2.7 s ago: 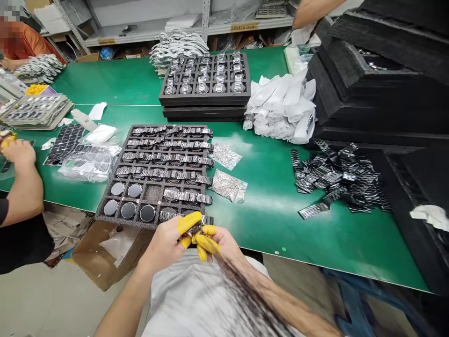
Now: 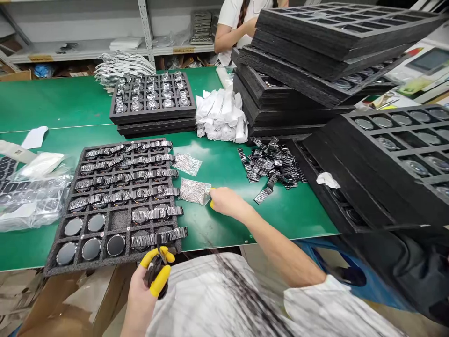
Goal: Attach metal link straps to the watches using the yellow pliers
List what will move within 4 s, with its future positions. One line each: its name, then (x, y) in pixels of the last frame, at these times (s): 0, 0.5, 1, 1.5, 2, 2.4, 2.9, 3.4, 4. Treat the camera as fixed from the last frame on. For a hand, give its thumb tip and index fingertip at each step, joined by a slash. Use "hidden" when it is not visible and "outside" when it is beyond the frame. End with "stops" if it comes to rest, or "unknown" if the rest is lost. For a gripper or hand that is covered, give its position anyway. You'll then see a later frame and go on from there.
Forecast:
round black watch case: (154, 271) (169, 261) (169, 267) (173, 274) (173, 262) (173, 263) (167, 259) (165, 271) (121, 240)
black metal link strap: (161, 261) (177, 245) (178, 249) (178, 291) (180, 265) (180, 265) (178, 265) (176, 270) (137, 234)
left hand: (168, 266)/(162, 251) (174, 262)/(176, 237) (174, 267)/(177, 241) (184, 268)/(184, 250) (167, 266)/(182, 243) (166, 267)/(182, 244) (177, 273)/(182, 245) (166, 279)/(174, 257) (118, 242)/(127, 229)

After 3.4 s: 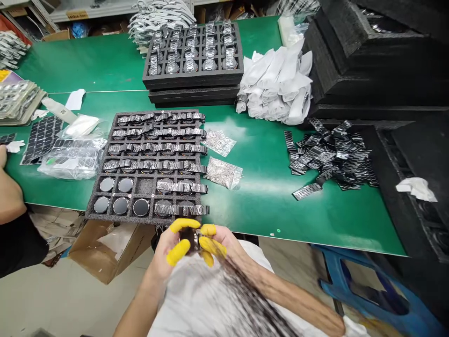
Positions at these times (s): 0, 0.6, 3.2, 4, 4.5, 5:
round black watch case: (188, 239) (147, 202) (145, 187) stops
black metal link strap: (199, 241) (161, 200) (153, 185) stops
left hand: (186, 245)/(195, 228) (142, 203)/(151, 195) unknown
right hand: (199, 243)/(200, 248) (164, 196)/(154, 199) (241, 174)/(243, 178) (216, 230)/(213, 228) (209, 230)/(205, 219) (218, 244)/(205, 240)

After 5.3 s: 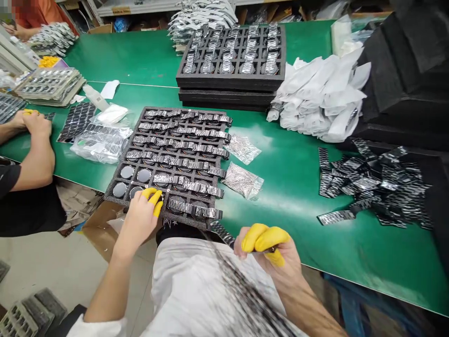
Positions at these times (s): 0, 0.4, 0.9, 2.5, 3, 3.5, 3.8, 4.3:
round black watch case: (157, 198) (155, 199) (177, 209) (198, 228) (180, 241) (198, 237) stops
black metal link strap: (232, 239) (250, 241) (226, 239) (207, 235) (202, 238) (206, 231) (205, 231) (206, 228)
left hand: (163, 205)/(166, 196) (153, 203)/(158, 197) (187, 211)/(179, 206) (204, 244)/(212, 221) (199, 247)/(198, 235) (209, 238)/(208, 231) (208, 239)/(208, 233) (214, 236)/(208, 222)
right hand: (267, 249)/(259, 248) (269, 226)/(256, 232) (228, 232)/(220, 237) (206, 232)/(204, 240) (204, 235)/(207, 232) (260, 187)/(259, 187) (261, 187)/(264, 189) (263, 187)/(262, 185)

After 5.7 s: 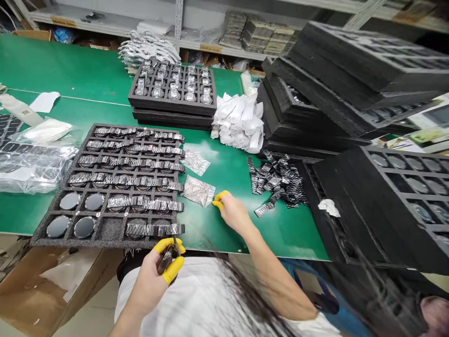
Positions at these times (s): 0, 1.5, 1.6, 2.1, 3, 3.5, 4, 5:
round black watch case: (166, 261) (170, 259) (170, 259) (175, 268) (166, 252) (172, 256) (170, 255) (170, 252)
black metal link strap: (175, 249) (180, 245) (180, 244) (188, 258) (187, 261) (181, 262) (179, 260) (179, 258)
left hand: (181, 256)/(177, 243) (179, 256)/(181, 233) (180, 256)/(182, 233) (189, 269)/(189, 245) (169, 254)/(181, 234) (162, 256)/(182, 237) (158, 257)/(179, 236) (165, 259)/(182, 237)
right hand: (218, 203)/(215, 204) (191, 253)/(189, 247) (191, 253)/(190, 247) (195, 264)/(183, 246) (196, 258)/(187, 264) (175, 268)/(176, 278) (178, 265)/(179, 274) (180, 256)/(180, 268)

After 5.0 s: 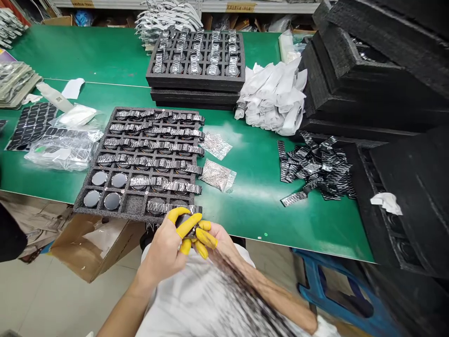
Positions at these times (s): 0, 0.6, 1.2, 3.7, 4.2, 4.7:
round black watch case: (187, 227) (182, 230) (170, 254) (134, 204) stops
black metal link strap: (196, 234) (192, 235) (185, 246) (143, 204) stops
black metal link strap: hidden hidden hidden (226, 242) (206, 240) (184, 238)
left hand: (182, 235)/(198, 216) (188, 242)/(200, 222) (172, 246)/(183, 229) (210, 243)/(215, 229) unknown
right hand: (197, 233)/(196, 244) (192, 234)/(191, 243) (188, 258)/(188, 257) (237, 213)/(234, 205) (237, 183)/(235, 186) (227, 214)/(227, 213)

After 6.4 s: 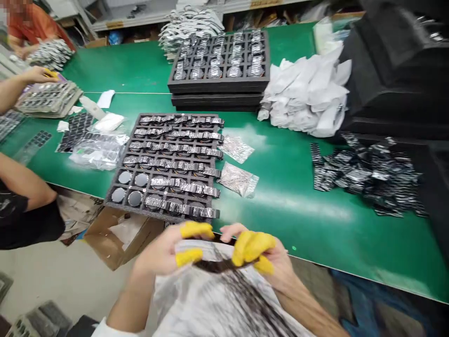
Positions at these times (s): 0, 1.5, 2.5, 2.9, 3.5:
round black watch case: (141, 180) (200, 227) (183, 234) (208, 245) (196, 242)
black metal link strap: (219, 266) (208, 232) (205, 246) (215, 242) (202, 233)
left hand: (194, 235)/(204, 225) (197, 231)/(209, 218) (182, 229)/(184, 222) (211, 249)/(206, 237) (203, 239)/(203, 223)
right hand: (254, 261)/(246, 258) (198, 239)/(205, 248) (200, 244)/(195, 237) (216, 228)/(216, 229) (253, 184)/(255, 188)

